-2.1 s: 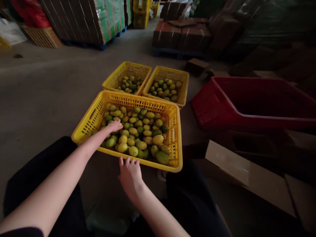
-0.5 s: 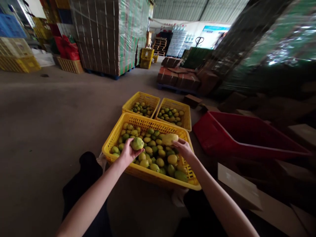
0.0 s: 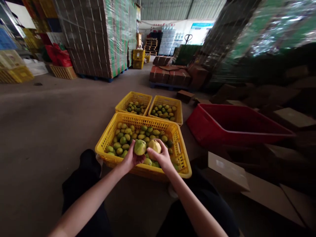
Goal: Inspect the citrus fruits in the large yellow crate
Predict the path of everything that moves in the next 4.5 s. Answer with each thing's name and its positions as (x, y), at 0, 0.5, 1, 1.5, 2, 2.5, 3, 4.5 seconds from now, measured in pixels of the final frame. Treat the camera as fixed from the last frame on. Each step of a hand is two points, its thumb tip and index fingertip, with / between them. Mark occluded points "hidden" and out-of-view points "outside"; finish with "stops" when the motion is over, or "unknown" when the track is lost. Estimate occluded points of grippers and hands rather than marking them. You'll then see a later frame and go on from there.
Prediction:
green-yellow citrus fruit: (140, 147) (141, 156) (138, 153) (136, 147) (137, 145) (136, 146) (129, 150) (133, 160)
oblong pale yellow citrus fruit: (154, 148) (158, 150) (150, 157) (151, 148) (153, 148) (149, 149) (150, 154) hidden
left hand: (134, 139)/(146, 150) (148, 166)/(145, 153) (137, 145)/(137, 158) (142, 148)/(137, 143) (140, 155)/(137, 139) (129, 143)/(135, 139) (126, 140)/(131, 141) (131, 147)/(133, 148)
right hand: (149, 148)/(153, 143) (148, 154)/(155, 142) (147, 147)/(148, 150) (145, 151)/(150, 141) (145, 154)/(151, 140) (150, 149)/(148, 145) (150, 144)/(148, 146) (128, 169)/(130, 150)

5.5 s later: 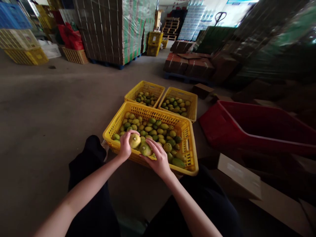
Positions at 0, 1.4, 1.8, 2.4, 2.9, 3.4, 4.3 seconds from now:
green-yellow citrus fruit: (145, 149) (152, 143) (154, 147) (156, 147) (154, 149) (157, 153) (155, 148)
oblong pale yellow citrus fruit: (135, 140) (140, 138) (139, 139) (134, 139) (137, 141) (137, 149) (134, 139)
left hand: (129, 132)/(134, 135) (140, 133)/(140, 131) (138, 131)/(142, 133) (133, 130)/(139, 132) (138, 131)/(142, 134) (140, 134)/(142, 145) (131, 134)/(139, 134)
right hand: (141, 154)/(143, 140) (157, 139)/(153, 139) (157, 137)/(153, 143) (159, 135)/(153, 141) (157, 137)/(152, 142) (160, 139)/(153, 147) (156, 142)/(150, 143)

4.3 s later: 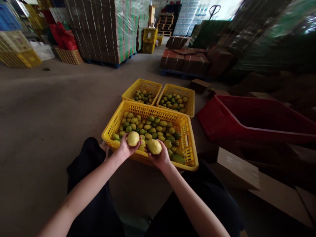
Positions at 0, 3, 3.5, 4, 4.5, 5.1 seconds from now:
large bumpy yellow citrus fruit: hidden hidden hidden (166, 131) (173, 150) (159, 148)
small smooth yellow citrus fruit: hidden hidden hidden hidden (151, 126) (150, 119)
left hand: (130, 134)/(138, 134) (149, 118)/(148, 120) (147, 123)/(145, 122) (166, 131)/(163, 125) (150, 130)/(149, 127) (151, 123)/(146, 120)

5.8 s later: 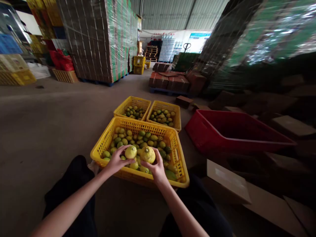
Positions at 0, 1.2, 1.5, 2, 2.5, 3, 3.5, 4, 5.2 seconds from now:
large bumpy yellow citrus fruit: (148, 155) (145, 164) (147, 153) (146, 152) (146, 154) (141, 167) (144, 165) (141, 169) (141, 158)
small smooth yellow citrus fruit: (131, 153) (133, 160) (133, 152) (132, 152) (135, 149) (128, 160) (129, 163) (126, 166) (125, 150)
left hand: (136, 160)/(133, 148) (132, 151)/(136, 162) (138, 158)/(130, 147) (134, 161)/(132, 146) (131, 148)/(132, 145) (128, 147)/(135, 149) (127, 145)/(132, 157) (126, 148)/(130, 162) (124, 143)/(129, 146)
right hand: (142, 162)/(148, 150) (145, 153)/(144, 158) (140, 159)/(149, 147) (142, 162)/(150, 147) (149, 154)/(151, 155) (144, 154)/(137, 157) (150, 151)/(141, 156) (148, 157)/(138, 160) (137, 153)/(139, 150)

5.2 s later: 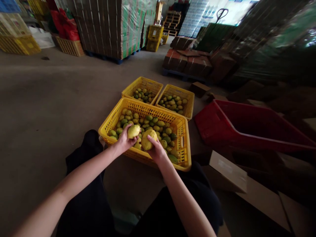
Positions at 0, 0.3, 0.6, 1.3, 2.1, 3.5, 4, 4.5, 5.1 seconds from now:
large bumpy yellow citrus fruit: (149, 140) (151, 139) (149, 145) (155, 142) (154, 144) (147, 142) (149, 143) (151, 143) (151, 146)
small smooth yellow citrus fruit: (133, 131) (133, 136) (135, 141) (142, 140) (140, 138) (131, 136) stops
left hand: (132, 124)/(138, 127) (128, 122)/(138, 132) (131, 130)/(140, 141) (146, 149)/(142, 134) (138, 132)/(142, 135) (132, 128)/(136, 132) (133, 128)/(138, 127) stops
right hand: (146, 135)/(148, 133) (143, 140)/(148, 135) (140, 149)/(146, 140) (145, 146)/(156, 135) (154, 135)/(152, 138) (151, 137)/(146, 137) (154, 134)/(148, 136) stops

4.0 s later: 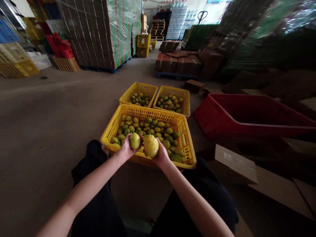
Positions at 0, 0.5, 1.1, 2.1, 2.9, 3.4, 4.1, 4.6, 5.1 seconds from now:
large bumpy yellow citrus fruit: (151, 145) (152, 145) (153, 148) (151, 150) (150, 141) (153, 140) (156, 153) (160, 130) (165, 105)
small smooth yellow citrus fruit: (134, 141) (133, 138) (133, 140) (133, 143) (137, 136) (137, 138) (135, 118) hidden hidden
left hand: (133, 133)/(138, 132) (131, 132)/(136, 133) (133, 133)/(137, 133) (133, 132)/(136, 138) (138, 131)/(137, 131) (137, 136)/(138, 134) (139, 117)/(139, 124) (133, 160)/(129, 159) (123, 155)/(123, 151)
right hand: (154, 136)/(149, 139) (155, 137)/(151, 139) (155, 137)/(150, 140) (159, 135)/(148, 141) (146, 141)/(151, 136) (148, 141)/(154, 135) (154, 144)/(154, 149) unknown

